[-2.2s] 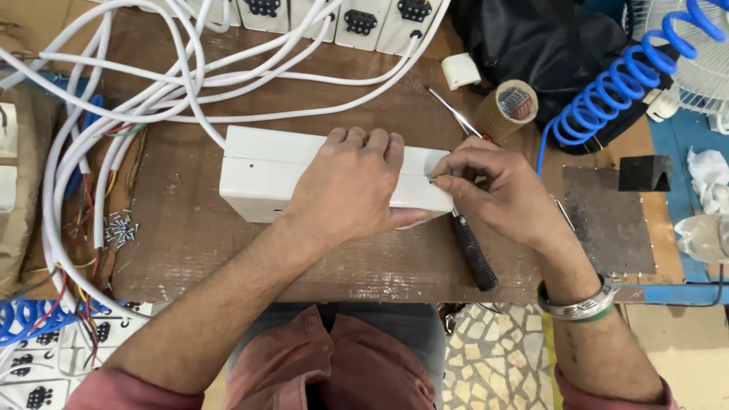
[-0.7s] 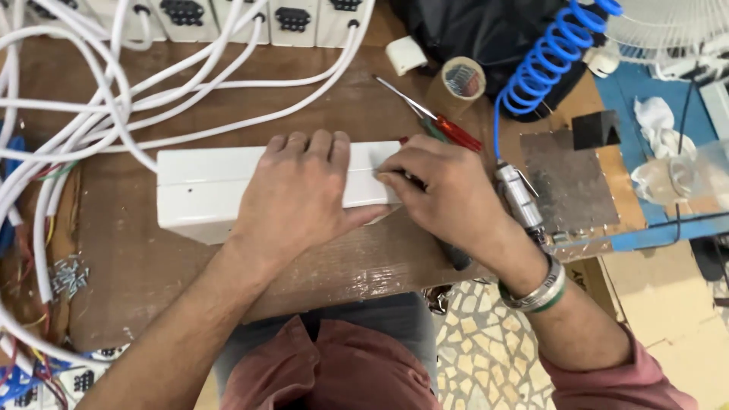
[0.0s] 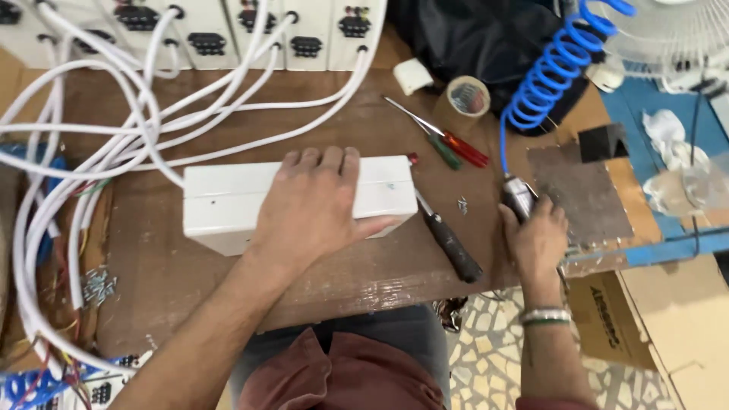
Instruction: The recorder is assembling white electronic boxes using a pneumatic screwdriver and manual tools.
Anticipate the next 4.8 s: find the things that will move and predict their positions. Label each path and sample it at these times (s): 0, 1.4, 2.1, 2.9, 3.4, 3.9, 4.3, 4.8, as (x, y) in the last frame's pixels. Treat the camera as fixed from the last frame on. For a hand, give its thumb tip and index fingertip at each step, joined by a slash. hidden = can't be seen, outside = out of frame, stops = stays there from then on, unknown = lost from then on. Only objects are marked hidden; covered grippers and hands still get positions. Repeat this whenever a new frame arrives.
silver pneumatic screwdriver with blue hose: (524, 207) (422, 73) (415, 93) (422, 97) (420, 104) (428, 93) (430, 92) (437, 93)
right hand: (502, 208)/(542, 205) (377, 103)/(369, 62) (366, 167)/(357, 123) (369, 168)/(365, 130) (364, 172)/(370, 134) (372, 161)/(383, 125) (372, 161)/(384, 125) (374, 160)/(391, 123)

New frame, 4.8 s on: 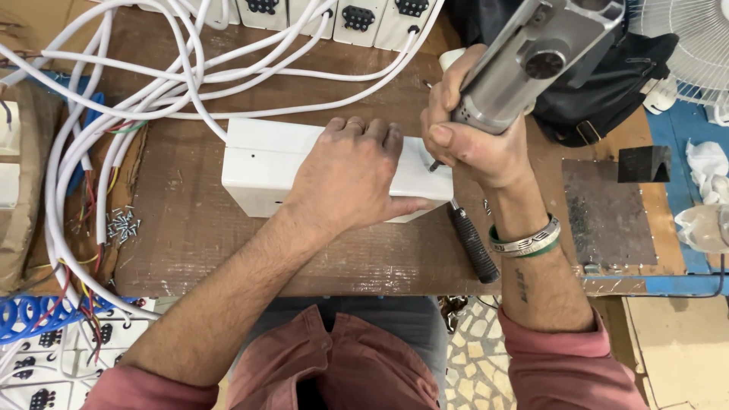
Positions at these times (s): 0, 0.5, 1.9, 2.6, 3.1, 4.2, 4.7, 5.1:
white rectangular electronic box: (336, 170) (337, 170) (333, 179) (349, 174) stops
silver pneumatic screwdriver with blue hose: (518, 71) (521, 68) (525, 226) stops
left hand: (428, 201)/(383, 136) (430, 200)/(382, 136) (513, 222)/(511, 227) (162, 157)/(229, 134) (163, 151)/(210, 150) (170, 152)/(212, 158) stops
right hand: (433, 137)/(455, 100) (433, 113)/(447, 55) (529, 230)/(533, 214) (253, 179)/(242, 168) (257, 186)/(244, 181) (260, 187)/(244, 178) (260, 193)/(234, 171) (256, 188)/(240, 177)

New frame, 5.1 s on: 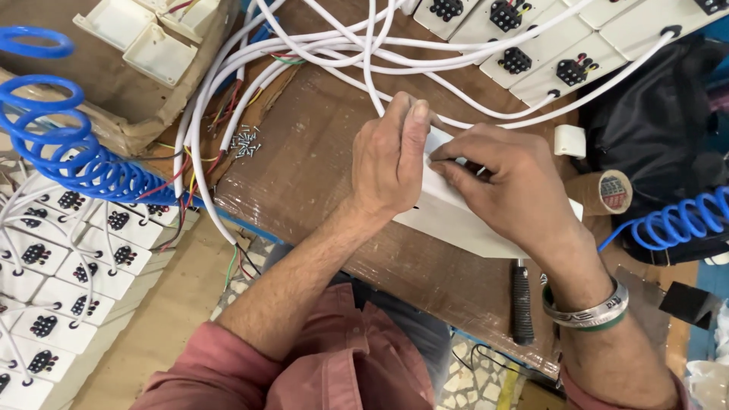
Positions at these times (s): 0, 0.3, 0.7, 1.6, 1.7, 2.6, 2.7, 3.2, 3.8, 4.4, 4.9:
white rectangular electronic box: (478, 196) (479, 197) (479, 198) (483, 202) (485, 194) (489, 185) (490, 183) (474, 182) (482, 183) stops
silver pneumatic screwdriver with blue hose: (584, 318) (584, 318) (584, 318) (584, 318) (584, 318) (635, 299) (679, 310) (661, 2) (624, 16) (615, 12) (598, 8)
small silver screw: (429, 161) (429, 163) (429, 164) (450, 163) (451, 160) (463, 139) (463, 139) (463, 139) (463, 139) (453, 127) (457, 125)
left hand: (418, 111)/(423, 132) (417, 114)/(425, 133) (416, 116)/(425, 135) (423, 114)/(433, 130) (416, 123)/(441, 123) (441, 131)/(453, 104) (437, 121)/(452, 96) (431, 86)/(438, 106) (435, 90)/(440, 119) (434, 89)/(439, 116) (436, 88)/(440, 111)
right hand: (444, 173)/(440, 158) (442, 171)/(441, 161) (444, 175)/(437, 162) (444, 172)/(443, 161) (443, 169)/(442, 156) (621, 282)/(618, 285) (710, 297)/(684, 264) outside (558, 12)/outside (536, 19)/outside (512, 19)/outside

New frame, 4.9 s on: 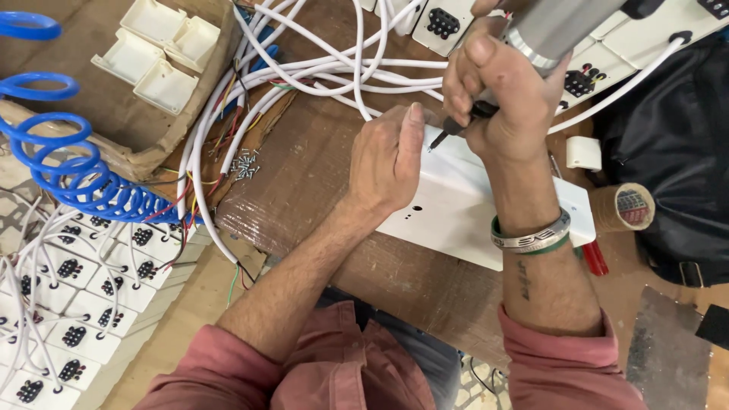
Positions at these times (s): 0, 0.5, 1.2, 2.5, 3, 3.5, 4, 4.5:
white rectangular electronic box: (484, 202) (481, 200) (481, 199) (475, 206) (469, 211) (467, 211) stops
silver pneumatic screwdriver with blue hose: (547, 34) (536, 47) (537, 50) (518, 99) (491, 126) (478, 123) (465, 124) (451, 133)
small silver screw: (428, 149) (424, 150) (426, 152) (408, 169) (399, 174) (396, 176) (394, 177) (390, 179)
left hand: (416, 113)/(426, 133) (413, 111)/(432, 125) (414, 115)/(434, 126) (401, 144)/(423, 142) (401, 151)/(425, 149) (398, 151)/(421, 149) stops
right hand: (476, 47)/(484, 3) (458, 71)/(468, 31) (453, 72)/(468, 24) (451, 121)/(483, 83) (442, 140)/(485, 106) (434, 135)/(471, 99) (430, 135)/(463, 92) (419, 147)/(452, 97)

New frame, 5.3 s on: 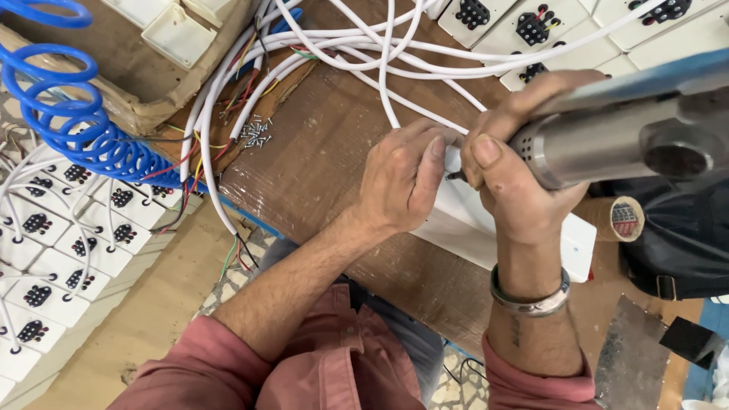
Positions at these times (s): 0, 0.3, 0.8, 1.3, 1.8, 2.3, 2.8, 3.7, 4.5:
white rectangular electronic box: (499, 219) (499, 219) (496, 219) (492, 217) (503, 226) (537, 229) (514, 228) (523, 229) (533, 232)
silver pneumatic screwdriver with blue hose: (592, 146) (586, 150) (587, 154) (583, 158) outside (685, 376) (625, 344) (612, 354) (612, 354)
red-headed mallet with black grip: hidden hidden hidden hidden hidden (543, 304) (543, 304) (607, 326) (437, 283)
left hand: (439, 147)/(458, 148) (441, 146)/(458, 147) (440, 147)/(459, 147) (441, 142)/(460, 146) (456, 161)/(475, 158) (455, 180)/(455, 180) (439, 165)/(415, 156) (389, 125)/(404, 109) (444, 157)/(475, 152)
right hand: (476, 142)/(526, 98) (471, 146)/(522, 107) (479, 143)/(535, 100) (480, 140)/(535, 110) (612, 213)/(725, 212) (629, 362)/(649, 369) (598, 341)/(624, 342) (580, 329)/(593, 322) (416, 301)/(420, 293)

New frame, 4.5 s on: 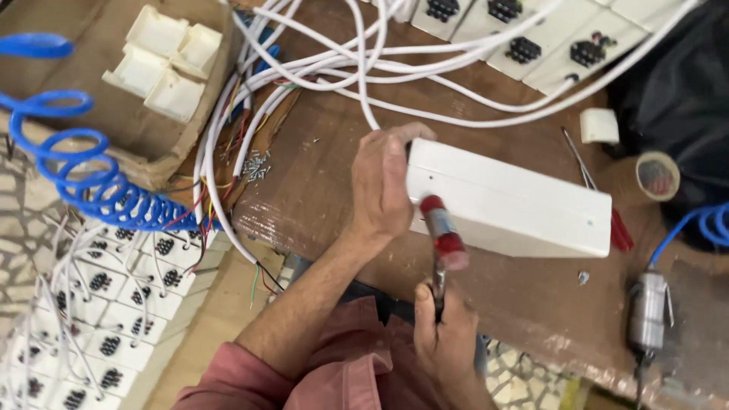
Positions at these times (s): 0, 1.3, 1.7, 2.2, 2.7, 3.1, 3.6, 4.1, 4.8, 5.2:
white rectangular electronic box: (507, 202) (493, 206) (489, 202) (475, 193) (467, 189) (466, 191) (470, 190) (472, 191) (487, 194) (493, 188)
silver pneumatic screwdriver with blue hose: (648, 319) (648, 319) hidden hidden hidden hidden hidden hidden (646, 304) (677, 282)
red-headed mallet with black grip: (440, 273) (535, 286) stops
left hand: (397, 148)/(434, 137) (409, 152)/(425, 147) (405, 139)/(431, 127) (396, 133)/(412, 115) (392, 128)/(409, 122) (394, 130)/(409, 126) (396, 128)/(409, 128) (398, 130)/(409, 135) (405, 131)/(425, 119) (403, 118)/(420, 101)
right hand: (420, 295)/(423, 287) (582, 281)/(587, 278) (557, 204)/(571, 185) (424, 174)/(420, 162) (429, 176)/(417, 163) (424, 170)/(421, 158) (427, 177)/(419, 141) (427, 170)/(423, 160) (634, 294)/(682, 307) (661, 291)/(665, 290)

